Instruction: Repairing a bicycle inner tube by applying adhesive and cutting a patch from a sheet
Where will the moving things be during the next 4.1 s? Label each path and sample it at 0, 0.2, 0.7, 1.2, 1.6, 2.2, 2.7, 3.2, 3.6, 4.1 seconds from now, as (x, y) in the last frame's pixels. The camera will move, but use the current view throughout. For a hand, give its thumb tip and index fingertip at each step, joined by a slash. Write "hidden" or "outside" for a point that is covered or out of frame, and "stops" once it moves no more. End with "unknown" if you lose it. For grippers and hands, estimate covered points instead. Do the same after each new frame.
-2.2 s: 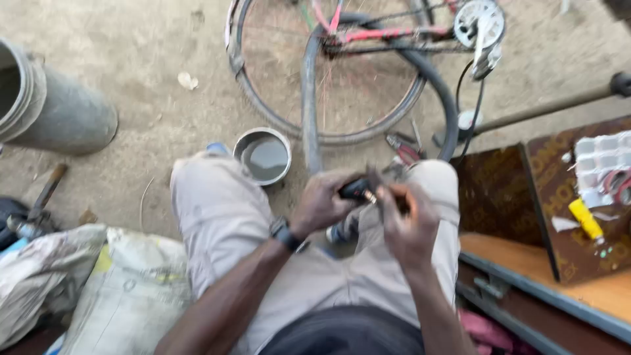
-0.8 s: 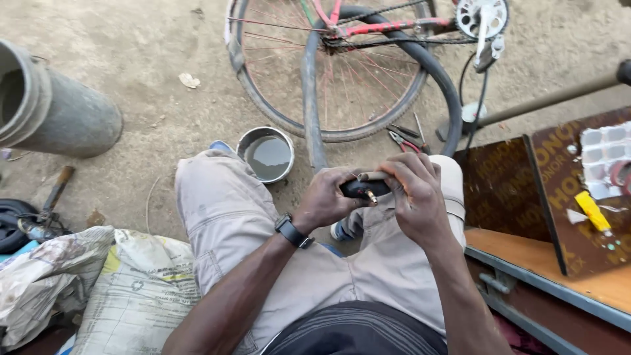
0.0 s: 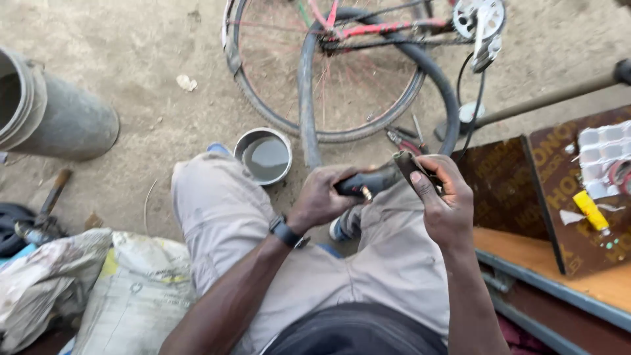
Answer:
flat gray sanding tool: (410, 171) (390, 192) (377, 179) (376, 185) (378, 169) (401, 203) (384, 187) (387, 162) (383, 180) (383, 160)
left hand: (369, 203)/(375, 170) (375, 201)/(377, 169) (364, 201)/(370, 173) (366, 198)/(371, 175) (370, 203)/(374, 177) (379, 195)/(378, 164) (367, 193)/(374, 166) (369, 198)/(380, 171) (364, 199)/(375, 173) (369, 200)/(377, 172)
right hand: (414, 172)/(414, 161) (390, 189)/(396, 176) (377, 178)/(382, 168) (376, 188)/(379, 179) (379, 169)/(382, 160) (405, 212)/(411, 201) (384, 184)/(387, 173) (390, 162)/(391, 151) (386, 185)/(389, 176) (384, 162)/(385, 152)

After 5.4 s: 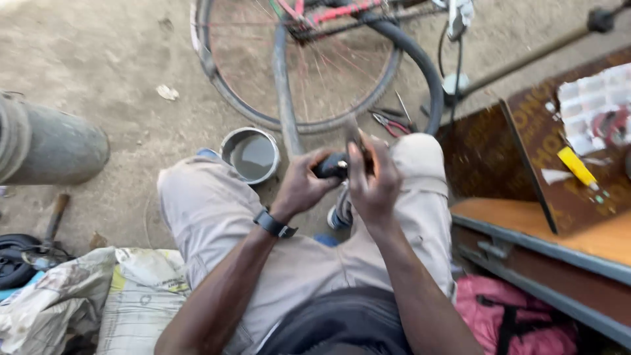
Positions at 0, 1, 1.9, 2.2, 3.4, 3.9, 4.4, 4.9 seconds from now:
flat gray sanding tool: (354, 144) (346, 153) (349, 149) (350, 150) (373, 151) (360, 158) (369, 164) (365, 151)
right hand: (354, 142)/(358, 135) (345, 153)/(349, 143) (350, 153)/(352, 144) (352, 149)/(355, 140) (377, 151)/(383, 144) (362, 155)/(366, 158) (375, 162)/(379, 155) (367, 150)/(371, 146)

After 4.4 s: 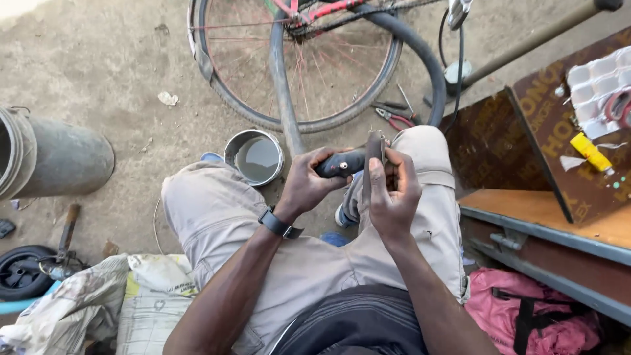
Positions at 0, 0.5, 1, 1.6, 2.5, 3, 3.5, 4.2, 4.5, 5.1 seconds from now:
flat gray sanding tool: (373, 160) (368, 147) (361, 173) (357, 169) (357, 155) (361, 153) (357, 142) (360, 135) (368, 131) (362, 168)
left hand: (353, 180)/(350, 151) (352, 182)/(352, 153) (351, 181)/(354, 154) (339, 180)/(345, 153) (337, 180)/(339, 150) (341, 181)/(341, 149) (337, 177)/(336, 147) (342, 179)/(341, 148) (346, 180)/(346, 149) (350, 175)/(350, 144)
right hand: (379, 158)/(383, 150) (370, 146)/(374, 141) (364, 171)/(366, 166) (359, 165)/(361, 161) (357, 155)/(362, 152) (364, 149)/(370, 149) (358, 138)/(365, 135) (362, 134)/(370, 128) (371, 129)/(377, 124) (365, 165)/(370, 154)

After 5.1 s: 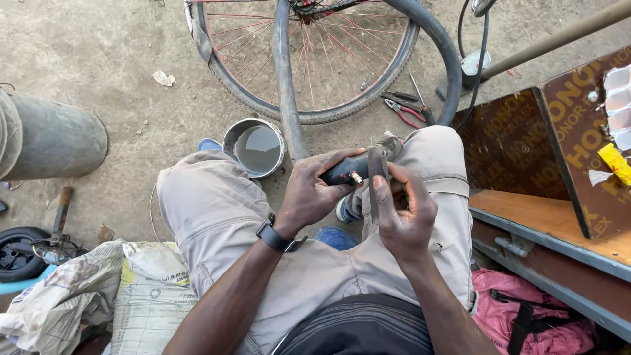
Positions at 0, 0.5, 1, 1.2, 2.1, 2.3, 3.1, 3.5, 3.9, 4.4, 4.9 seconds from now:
black bicycle inner tube: (345, 172) (350, 176) (353, 174) (352, 174) (353, 180) (356, 186) (361, 187) (362, 190) (360, 185) stops
flat gray sanding tool: (377, 177) (371, 150) (404, 132) (390, 159) (381, 170) (377, 155) (368, 154) (374, 174) (373, 156) (378, 163) (378, 168)
left hand: (362, 183)/(364, 148) (358, 187)/(367, 153) (353, 190)/(364, 154) (359, 191)/(365, 155) (366, 195)/(370, 160) (357, 200)/(371, 169) (361, 201)/(368, 174) (358, 200)/(369, 175) (363, 201)/(376, 170) (358, 195)/(370, 167) (358, 195)/(368, 166)
right hand: (380, 174)/(387, 162) (372, 149)/(377, 140) (411, 129)/(415, 119) (399, 155)/(403, 147) (380, 173)/(383, 165) (381, 159)/(385, 155) (373, 158)/(376, 151) (373, 173)/(379, 166) (375, 162)/(381, 153) (381, 160)/(388, 159) (382, 171)/(385, 171)

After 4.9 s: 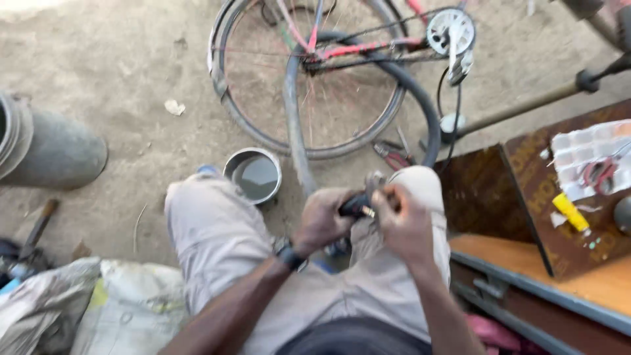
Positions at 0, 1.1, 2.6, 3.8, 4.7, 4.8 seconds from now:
black bicycle inner tube: (355, 205) (346, 196) (343, 189) (352, 190) (352, 198) (352, 193)
flat gray sanding tool: (374, 195) (370, 193) (374, 177) (380, 173) (378, 178) (369, 207)
left hand: (354, 218)/(365, 193) (360, 211)/(359, 184) (350, 203)/(349, 178) (363, 204)/(363, 179) (359, 209)/(361, 187) (361, 206)/(363, 180)
right hand: (377, 197)/(379, 199) (375, 189)/(380, 185) (377, 173)/(382, 170) (381, 170)/(385, 175) (378, 180)/(383, 192) (369, 198)/(373, 208)

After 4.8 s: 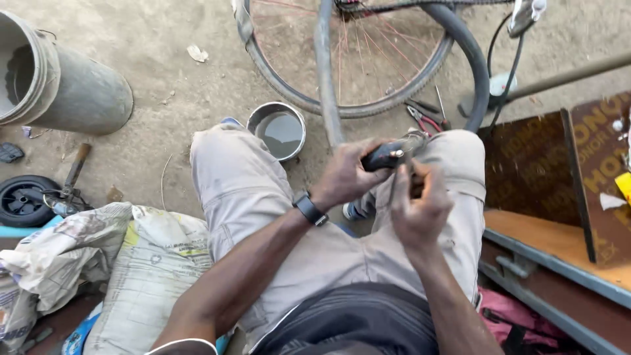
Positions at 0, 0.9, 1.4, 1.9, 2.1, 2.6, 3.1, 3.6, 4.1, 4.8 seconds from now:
black bicycle inner tube: (385, 156) (388, 153) (385, 158) (386, 160) (384, 155) (380, 162) (376, 169) (383, 172) (377, 168) (381, 157)
flat gray sanding tool: (403, 173) (411, 163) (413, 163) (426, 149) (413, 158) (403, 171) (399, 163) (403, 149) (405, 161) (426, 145)
left hand: (393, 171)/(399, 143) (395, 169)/(406, 138) (392, 172)/(397, 143) (390, 175)/(402, 147) (396, 170)/(403, 141) (383, 175)/(402, 146) (380, 182)/(396, 157) (385, 184)/(399, 156) (379, 183)/(398, 155) (382, 172)/(398, 142)
right hand: (404, 163)/(408, 174) (412, 157)/(418, 163) (421, 154)/(422, 170) (431, 144)/(434, 150) (417, 152)/(420, 167) (407, 165)/(411, 181) (400, 156)/(405, 157) (404, 146)/(412, 140) (410, 160)/(411, 162) (429, 146)/(434, 144)

